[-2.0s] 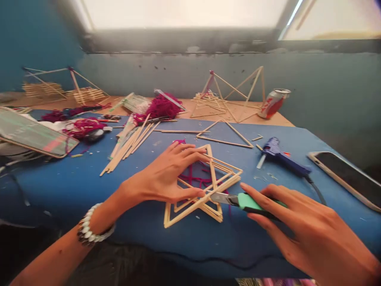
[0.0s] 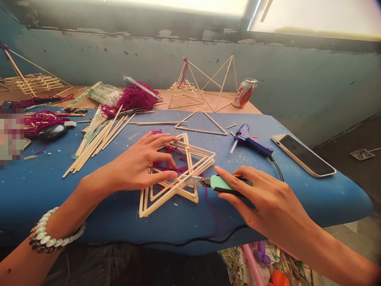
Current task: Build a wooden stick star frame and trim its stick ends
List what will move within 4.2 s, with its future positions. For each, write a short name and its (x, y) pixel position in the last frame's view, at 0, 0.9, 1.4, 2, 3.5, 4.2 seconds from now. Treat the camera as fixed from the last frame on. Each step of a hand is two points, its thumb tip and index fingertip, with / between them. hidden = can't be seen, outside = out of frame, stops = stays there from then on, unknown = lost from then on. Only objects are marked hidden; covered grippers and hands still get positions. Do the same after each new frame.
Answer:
wooden stick star frame: (176, 173) (187, 166) (167, 172) (151, 170) (150, 170) (144, 191)
green and black utility knife: (221, 184) (255, 168) (226, 164) hidden hidden hidden
left hand: (180, 177)/(176, 173) (192, 180)/(182, 175) (149, 190)/(154, 193) (164, 204)/(164, 194) (165, 202)/(163, 191) (141, 203)/(156, 194)
right hand: (223, 191)/(215, 170) (252, 173)/(249, 156) (222, 161)/(223, 152) (174, 187)/(170, 185) (169, 187)/(166, 186) (175, 188)/(173, 187)

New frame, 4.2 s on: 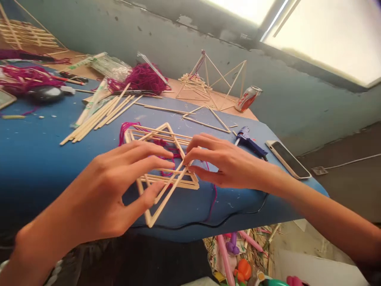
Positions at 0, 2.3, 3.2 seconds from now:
wooden stick star frame: (162, 165) hidden (169, 157)
green and black utility knife: hidden (233, 158) (229, 176)
right hand: (191, 166)/(187, 167) (245, 158)/(235, 148) (235, 180)/(228, 165)

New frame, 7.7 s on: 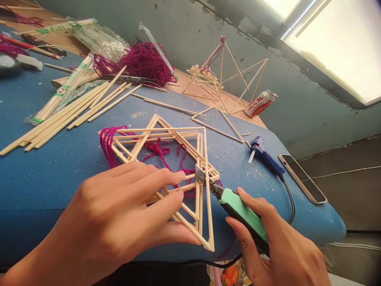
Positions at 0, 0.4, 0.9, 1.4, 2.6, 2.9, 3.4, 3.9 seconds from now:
green and black utility knife: (237, 208) (241, 211) (247, 216) hidden (241, 208) (243, 211) (232, 202) (239, 208)
left hand: (200, 229)/(185, 204) (192, 231)/(181, 203) (190, 231)/(183, 208) (188, 241)/(185, 206) (194, 223)/(179, 205) (199, 231)/(174, 213) (200, 230)/(180, 207) (196, 238)/(183, 203)
right hand: (231, 219)/(237, 195) (237, 222)/(243, 198) (242, 223)/(246, 202) unknown

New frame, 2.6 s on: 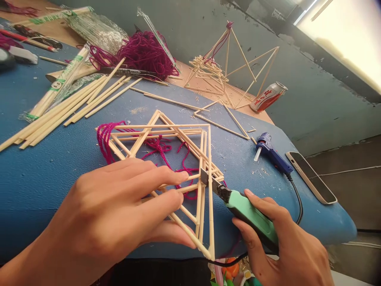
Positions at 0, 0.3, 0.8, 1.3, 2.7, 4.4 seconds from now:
wooden stick star frame: (167, 173) (166, 173) (162, 169) (164, 170) (174, 166) hidden
green and black utility knife: (244, 208) (246, 211) (235, 203) (243, 209) (241, 197) (298, 245)
left hand: (195, 227)/(178, 207) (200, 237)/(174, 215) (201, 235)/(180, 208) (197, 243)/(183, 204) (190, 224)/(181, 208) unknown
right hand: (239, 219)/(245, 198) (240, 221)/(246, 197) (228, 215)/(237, 192) (236, 222)/(244, 197) (230, 205)/(239, 199) (291, 254)/(286, 226)

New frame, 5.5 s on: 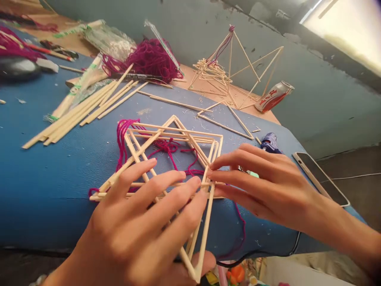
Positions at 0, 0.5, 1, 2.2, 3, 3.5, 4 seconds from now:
wooden stick star frame: (167, 179) (162, 174) (187, 165) (189, 171) (187, 169) (184, 164) (184, 165)
green and black utility knife: (252, 174) hidden hidden (275, 216) (259, 207) (269, 209) (264, 207)
left hand: (208, 248)/(206, 199) (194, 226)/(207, 209) (151, 203)/(180, 204) (190, 201)/(201, 197) (177, 197)/(193, 203) (170, 196)/(182, 210) (171, 197)/(184, 209)
right hand: (217, 185)/(209, 183) (219, 187)/(208, 181) (269, 192)/(255, 188) (278, 224)/(266, 198) (259, 221)/(249, 185) (269, 223)/(257, 188) (268, 217)/(253, 184)

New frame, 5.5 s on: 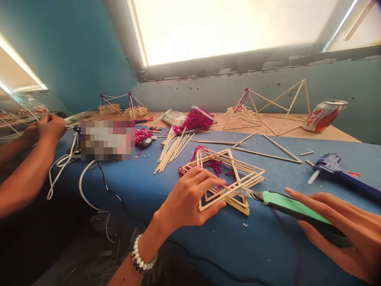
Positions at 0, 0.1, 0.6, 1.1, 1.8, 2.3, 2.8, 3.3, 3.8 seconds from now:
green and black utility knife: hidden (284, 204) (282, 205) (275, 199) (278, 199) (315, 201) (290, 201) (278, 197) (280, 200)
left hand: (225, 204)/(226, 188) (224, 202)/(225, 187) (224, 201)/(226, 192) (221, 197)/(223, 189) (218, 195)/(220, 186) (219, 196)/(221, 187) (217, 195)/(214, 191) (216, 196)/(212, 196) (218, 194)/(224, 183)

